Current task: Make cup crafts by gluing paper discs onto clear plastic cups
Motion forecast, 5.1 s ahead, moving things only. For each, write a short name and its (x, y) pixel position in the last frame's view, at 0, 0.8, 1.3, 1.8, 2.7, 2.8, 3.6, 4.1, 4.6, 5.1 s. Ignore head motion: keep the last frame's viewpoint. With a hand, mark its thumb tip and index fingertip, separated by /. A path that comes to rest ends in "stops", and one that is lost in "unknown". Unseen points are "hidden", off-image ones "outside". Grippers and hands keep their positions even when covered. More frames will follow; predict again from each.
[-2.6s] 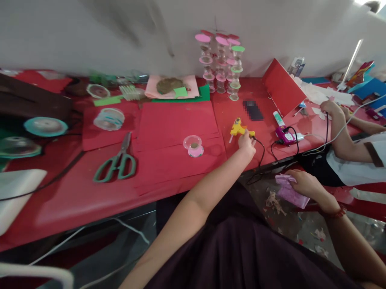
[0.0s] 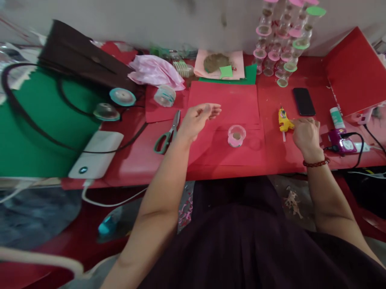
clear cup craft with pink base: (236, 136) (222, 101) (223, 109) (228, 114) stops
light green paper square: (226, 71) (226, 71) (226, 71) (226, 71) (226, 71) (226, 71) (215, 56) (227, 109) stops
left hand: (213, 104)/(219, 108) (227, 114)/(224, 102) (225, 121)/(225, 111) (229, 128)/(230, 115) (222, 85)/(222, 81) (224, 84)/(222, 79) (205, 56)/(207, 65) (212, 122)/(219, 117) (213, 122)/(221, 119) (210, 121)/(219, 116)
right hand: (297, 128)/(291, 124) (255, 103)/(250, 101) (252, 105)/(248, 106) (253, 111)/(248, 106) (249, 109)/(250, 118) (249, 109)/(250, 117) (249, 109)/(250, 115) (246, 112)/(238, 100) (243, 117)/(231, 110) (238, 113)/(228, 105)

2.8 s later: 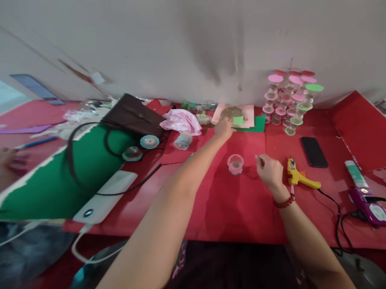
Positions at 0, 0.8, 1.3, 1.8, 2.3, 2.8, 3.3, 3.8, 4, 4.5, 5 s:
light green paper square: (238, 120) (230, 112) (235, 160) (236, 161) (234, 160) (233, 160) (216, 148) (221, 151) stops
left hand: (235, 131)/(234, 127) (221, 113)/(222, 118) (219, 172)/(227, 167) (220, 172)/(228, 169) (217, 172)/(227, 167) (217, 171)/(224, 169) (209, 155)/(212, 154) (211, 166)/(215, 165) (195, 175)/(196, 177) (178, 174)/(178, 169) (194, 146)/(188, 131)
right hand: (257, 158)/(258, 165) (257, 157)/(258, 162) (253, 163)/(246, 151) (251, 167)/(239, 159) (246, 164)/(237, 156) (242, 166)/(237, 157) (251, 161)/(253, 166) (257, 162)/(255, 162) (256, 161)/(254, 158) (248, 167)/(245, 164) (201, 205)/(205, 210)

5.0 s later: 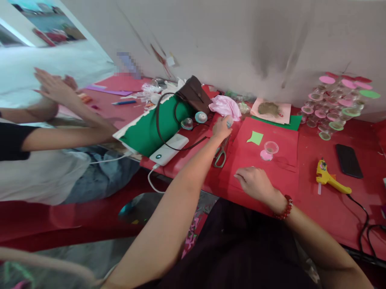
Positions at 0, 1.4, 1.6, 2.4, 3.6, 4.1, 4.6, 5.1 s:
green-handled scissors: (221, 154) (221, 149) (247, 153) (253, 152) (255, 152) (251, 156) stops
clear cup craft with pale blue disc: (229, 123) hidden (216, 130) (233, 105) hidden (235, 108) stops
clear cup with bright blue disc: (201, 117) (201, 117) (201, 117) (201, 117) hidden (239, 102) stops
red paper sheet: (226, 130) (226, 130) (226, 130) (226, 130) (226, 130) (226, 130) (228, 122) (223, 103)
right hand: (237, 175)/(238, 180) (217, 150)/(225, 145) (236, 159)/(241, 145) (244, 161)/(245, 149) (246, 160)/(247, 149) (244, 163)/(245, 151) stops

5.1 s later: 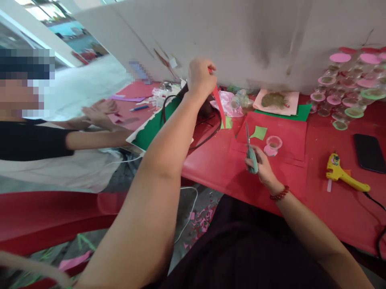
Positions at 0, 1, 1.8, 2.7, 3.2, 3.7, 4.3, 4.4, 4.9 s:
green-handled scissors: (251, 153) (255, 151) (252, 153) (247, 158) (246, 159) (250, 159) stops
red paper sheet: (218, 100) hidden (223, 149) (195, 111) (195, 112) (203, 116) (207, 119) (207, 119) (204, 118)
right hand: (242, 159)/(246, 148) (246, 158)/(251, 144) (244, 158)/(250, 148) (242, 162)/(240, 156) (239, 163)/(240, 159) (242, 159)/(243, 157) stops

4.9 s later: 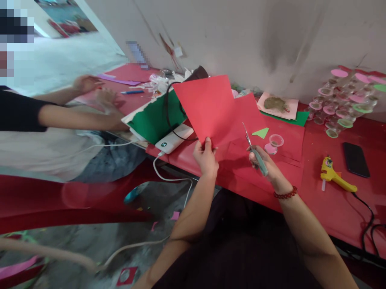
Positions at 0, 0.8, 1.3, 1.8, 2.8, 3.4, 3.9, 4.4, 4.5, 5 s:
green-handled scissors: (255, 153) (255, 153) (256, 152) (256, 152) (257, 152) (255, 155) (253, 158) (252, 162) (253, 161) (292, 142)
red paper sheet: (212, 109) (215, 110) (221, 117) (220, 119) (223, 129) (215, 134) (216, 139) (217, 126) (221, 129) (217, 135)
left hand: (209, 136)/(209, 138) (213, 134)/(211, 137) (217, 140)/(214, 143) (219, 143)/(215, 145) (223, 151)/(220, 152) (210, 151)/(205, 150) (206, 150)/(203, 144) (201, 137)/(200, 127) (204, 137)/(201, 124) (246, 148)/(245, 135)
right hand: (248, 152)/(248, 153) (247, 150)/(250, 152) (251, 148)/(252, 151) (247, 150)/(250, 153) (250, 147)/(253, 154) (245, 149)/(252, 158) (249, 158)/(252, 154) (251, 162)/(252, 151) (252, 161)/(255, 150) (283, 138)/(285, 142)

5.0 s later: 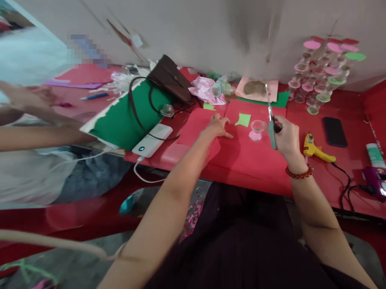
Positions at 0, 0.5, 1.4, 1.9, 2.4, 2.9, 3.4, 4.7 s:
green-handled scissors: (271, 124) (280, 127) (286, 125) (293, 122) (293, 119) (290, 120) (295, 118) (290, 121)
small red paper piece: (226, 128) (235, 124) (276, 120) (288, 106) (292, 101) (313, 93) (298, 93) (297, 106)
left hand: (232, 138)/(229, 125) (227, 135)/(228, 127) (260, 117)/(258, 115) (266, 131)/(265, 127) (267, 111)/(265, 103) (267, 117)/(259, 115) (262, 112)/(253, 111) (266, 125)/(267, 120)
right hand: (261, 122)/(265, 126) (273, 119)/(274, 124) (282, 114)/(281, 125) (283, 116)/(287, 118) (276, 122)/(287, 115) (277, 124)/(285, 114) (280, 122)/(290, 113) (275, 127)/(282, 116)

